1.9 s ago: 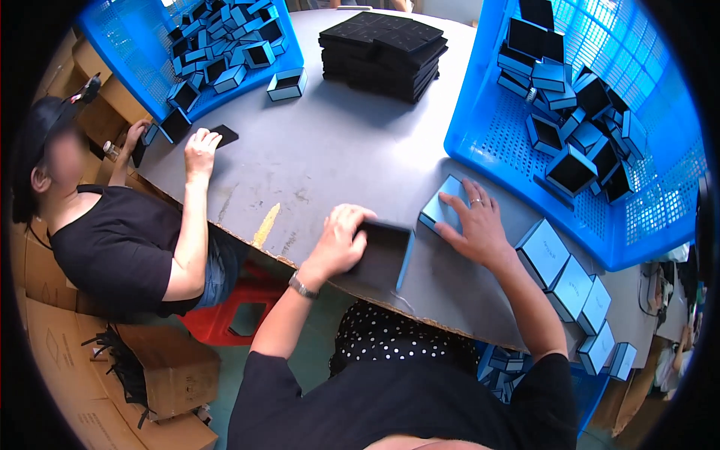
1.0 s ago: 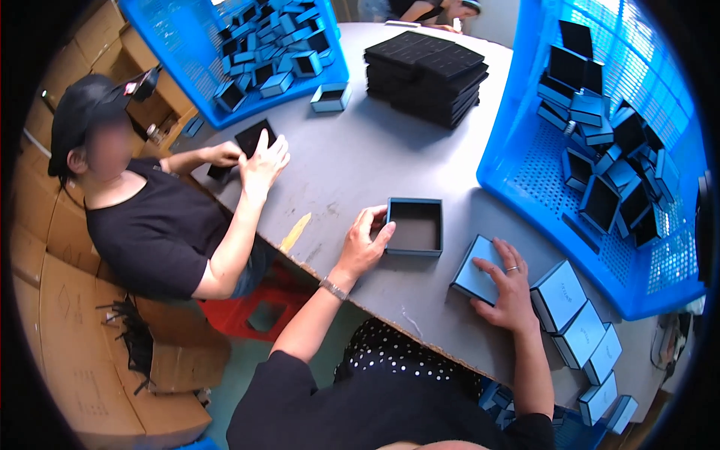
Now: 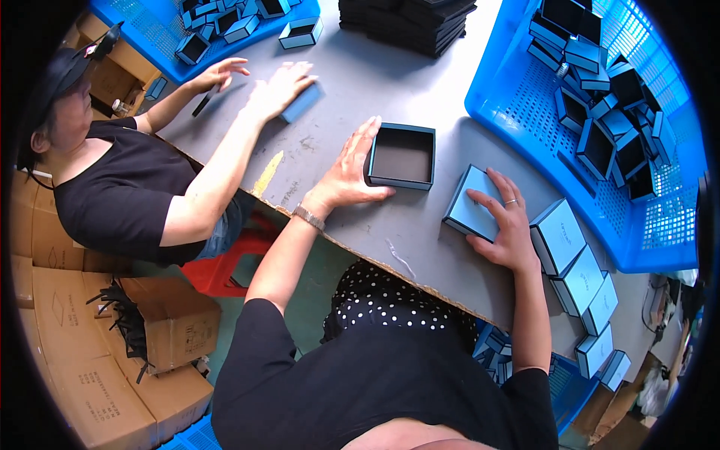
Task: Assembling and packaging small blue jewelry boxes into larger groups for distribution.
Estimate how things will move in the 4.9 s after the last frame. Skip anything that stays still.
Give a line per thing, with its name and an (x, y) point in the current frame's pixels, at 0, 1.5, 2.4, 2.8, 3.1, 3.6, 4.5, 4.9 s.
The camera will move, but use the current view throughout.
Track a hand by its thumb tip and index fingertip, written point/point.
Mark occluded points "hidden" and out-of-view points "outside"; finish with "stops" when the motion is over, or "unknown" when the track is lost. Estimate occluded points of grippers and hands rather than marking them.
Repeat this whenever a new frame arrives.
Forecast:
blue jewelry box lid: (402, 155) (418, 166) (418, 166) (418, 166) (418, 166) (418, 166) (418, 166) (403, 158)
blue jewelry box lid: (475, 204) (517, 214) (466, 243) (480, 238) (504, 246) (530, 260) hidden hidden
blue box base with black insert: (302, 101) (461, 253) hidden hidden hidden hidden hidden hidden
closed blue jewelry box: (557, 236) (557, 236) (557, 236) (557, 236) (557, 236) (576, 246) hidden hidden
closed blue jewelry box: (578, 280) (578, 280) (578, 280) (578, 280) (578, 280) (596, 290) hidden hidden
left hand: (396, 191)/(379, 121) (425, 267)/(454, 233) (449, 265)/(474, 188) (500, 233)/(522, 191) (532, 242)/(550, 209) (559, 262)/(579, 232) (520, 350)/(557, 344) (409, 218)/(415, 172)
right hand: (476, 237)/(472, 195) (498, 228)/(520, 194) (519, 243)/(525, 219) (601, 246)/(609, 223) (611, 290)/(624, 283) (617, 326)/(618, 322) (609, 356)/(623, 355) (622, 347)/(624, 349)

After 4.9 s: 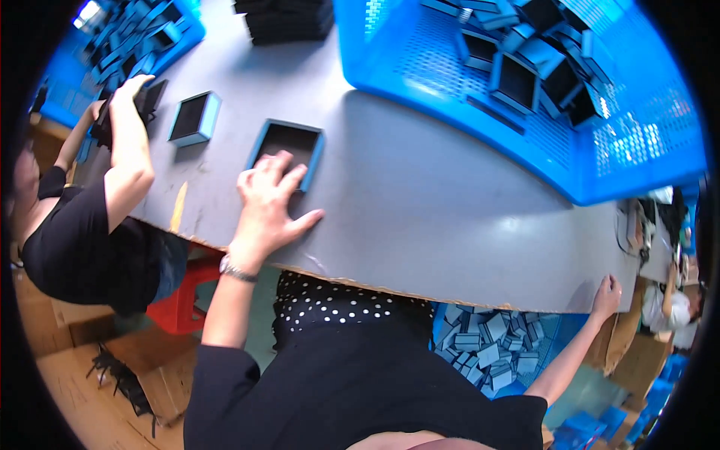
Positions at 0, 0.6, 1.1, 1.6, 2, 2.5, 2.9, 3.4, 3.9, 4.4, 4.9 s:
blue jewelry box lid: (287, 155) (352, 189) (352, 189) (352, 189) (352, 189) (352, 189) (402, 243) (415, 188) (415, 183) (414, 176) (354, 188)
blue box base with black insert: (195, 119) (195, 119) (213, 122) (289, 147) (383, 171) (356, 179) hidden hidden hidden hidden hidden
blue jewelry box lid: (514, 82) (492, 98) (495, 173) (477, 189) (399, 142) (380, 166) (531, 269) hidden hidden hidden hidden
blue box base with black insert: hidden hidden hidden hidden (166, 90) (166, 90) (166, 90) (166, 90) (168, 85) (305, 149) (315, 190)
left hand: (315, 213)/(305, 165) (326, 226)/(308, 168) (225, 142)/(205, 122) (292, 183)/(269, 129) (369, 203)/(343, 106) (360, 215)/(350, 120) (381, 282)/(394, 231) (316, 198)/(302, 169) (206, 107)/(179, 84) (304, 189)/(308, 167) (350, 230)/(323, 142)
right hand: (603, 277)/(607, 277) (494, 120)/(504, 113) (521, 143)/(520, 148) (466, 191)/(485, 153) (414, 178)/(388, 115) (401, 201)/(359, 162) (527, 247)/(538, 224) (428, 211)/(440, 208) (412, 218)/(415, 176) (421, 219)/(416, 164) (366, 227)/(332, 185)

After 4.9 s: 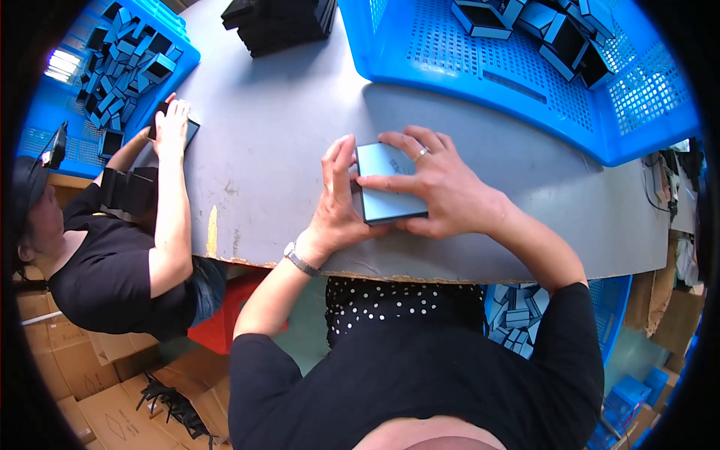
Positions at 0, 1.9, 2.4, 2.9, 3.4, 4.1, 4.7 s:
blue jewelry box lid: hidden (517, 157) (562, 214) (447, 188) (501, 188) (583, 226) (583, 226)
blue box base with black insert: (187, 132) (187, 132) (245, 99) (413, 191) hidden hidden hidden
blue jewelry box lid: hidden hidden hidden hidden (460, 16) (454, 60) (451, 162)
blue box base with black insert: hidden hidden hidden (181, 101) (181, 101) (181, 101) (281, 114)
left hand: (392, 224)/(351, 139) (278, 157)/(254, 136) (263, 120)/(227, 104) (409, 231)/(389, 127) (401, 233)/(406, 166) (377, 174)/(367, 148) (304, 157)/(305, 128)
right hand: (409, 219)/(369, 182) (518, 191)/(520, 157) (557, 245)/(572, 210) (463, 230)/(427, 179) (508, 225)/(496, 187) (474, 64)/(466, 57) (458, 203)/(457, 140)

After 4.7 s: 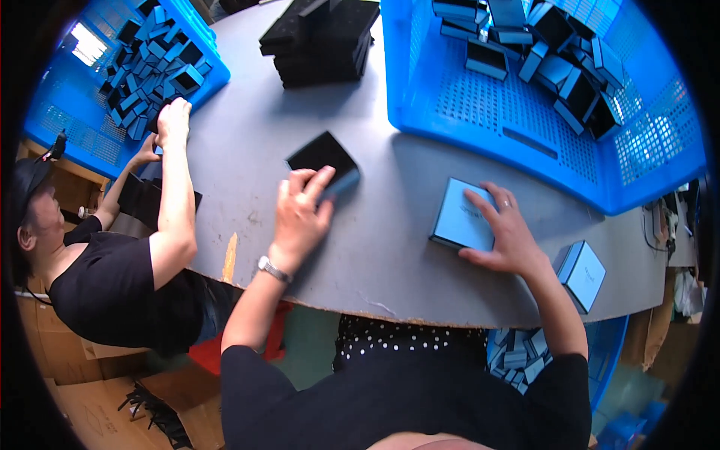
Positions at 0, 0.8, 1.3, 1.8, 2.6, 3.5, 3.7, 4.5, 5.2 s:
blue jewelry box lid: (466, 216) (428, 223) (428, 221) (439, 218) (430, 221) (436, 217) (441, 209) (428, 223) hidden
blue box base with black insert: (324, 165) (413, 248) (399, 226) (413, 220) (411, 214) (402, 205) (396, 194) (452, 239) hidden
left hand: (325, 198)/(329, 170) (392, 258)/(380, 178) (400, 263)/(379, 174) (402, 262)/(386, 174) (406, 257)/(384, 174) (401, 264)/(387, 176) (403, 263)/(389, 174) (409, 270)/(391, 177) (453, 356)/(487, 308)
right hand: (468, 252)/(471, 194) (440, 258)/(419, 199) (438, 260)/(403, 213) (445, 260)/(417, 207) (440, 262)/(403, 216) (448, 262)/(415, 213) (457, 257)/(425, 203) (429, 259)/(401, 211) (599, 242)/(606, 226)

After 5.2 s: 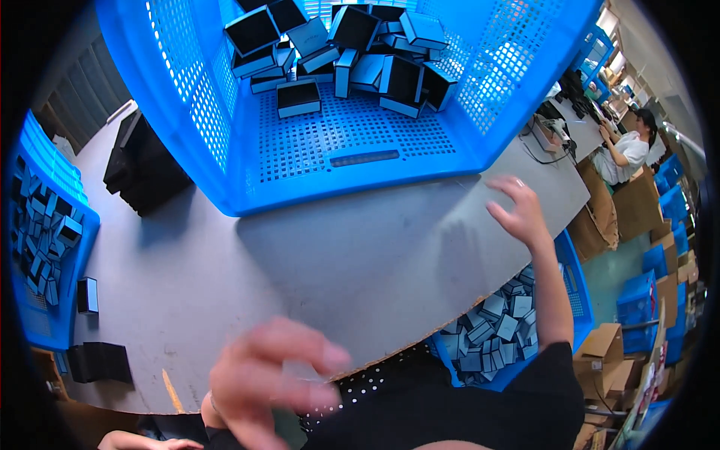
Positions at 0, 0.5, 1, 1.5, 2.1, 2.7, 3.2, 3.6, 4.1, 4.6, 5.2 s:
blue jewelry box lid: (402, 80) (357, 69) (345, 228) (257, 365) (275, 365) (254, 356) (383, 269) (478, 271) stops
blue box base with black insert: (88, 295) (88, 295) (88, 295) (88, 295) (169, 231) (268, 329) hidden hidden hidden hidden hidden
blue jewelry box lid: (298, 99) (298, 99) (298, 99) (298, 99) (298, 99) (298, 99) (298, 99) (306, 95) (354, 260) (343, 279) (293, 304)
blue box base with black insert: hidden hidden hidden hidden hidden (103, 307) (103, 307) (103, 307) (103, 307) (246, 304) (277, 344)
left hand: (292, 444)/(311, 393) (239, 424)/(229, 415) outside (199, 363)/(191, 349) (189, 251)/(138, 236) (307, 338)/(233, 276) (254, 346)/(209, 314) (236, 338)/(211, 321) (189, 291)/(145, 271) (258, 315)/(248, 299) (314, 327)/(257, 287)
right hand: (483, 205)/(483, 185) (374, 96)/(384, 84) (383, 235)/(382, 188) (348, 300)/(319, 254) (363, 321)/(308, 294) (321, 327)/(267, 312) (395, 266)/(367, 235) (310, 115)/(309, 96) (349, 219)/(353, 225) (367, 308)/(329, 249) (325, 319)/(269, 298)

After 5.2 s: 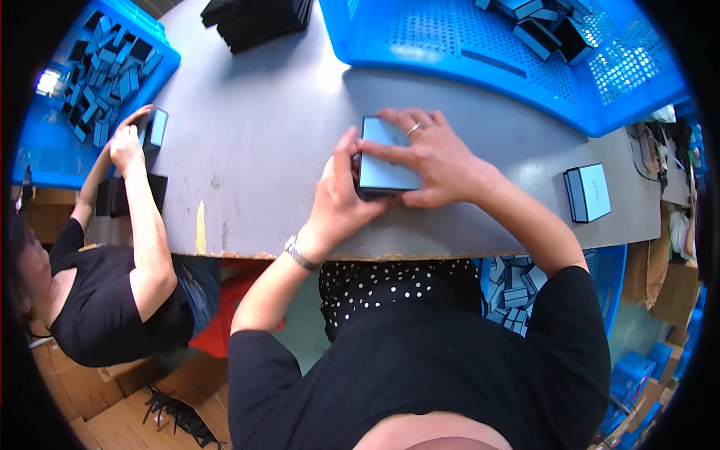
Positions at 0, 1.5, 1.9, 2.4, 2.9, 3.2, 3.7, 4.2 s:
blue jewelry box lid: (390, 154) (579, 177) stops
blue jewelry box lid: hidden (457, 155) (443, 182) (380, 127) (344, 169) (346, 167) (353, 185) (395, 149)
blue box base with black insert: (155, 127) (155, 127) (158, 129) (329, 160) (312, 187) (317, 174) (327, 183) hidden
left hand: (391, 195)/(355, 128) (260, 148)/(225, 123) (179, 140)/(163, 131) (348, 203)/(349, 190) (359, 215)/(296, 134) (358, 213)/(305, 130) (359, 230)/(312, 148) (345, 204)/(308, 137)
right hand: (408, 190)/(363, 143) (460, 157)/(454, 107) (456, 220)/(429, 156) (395, 177)/(369, 100) (361, 202)/(315, 151) (367, 205)/(317, 153) (368, 223)/(320, 171) (420, 186)/(384, 130)

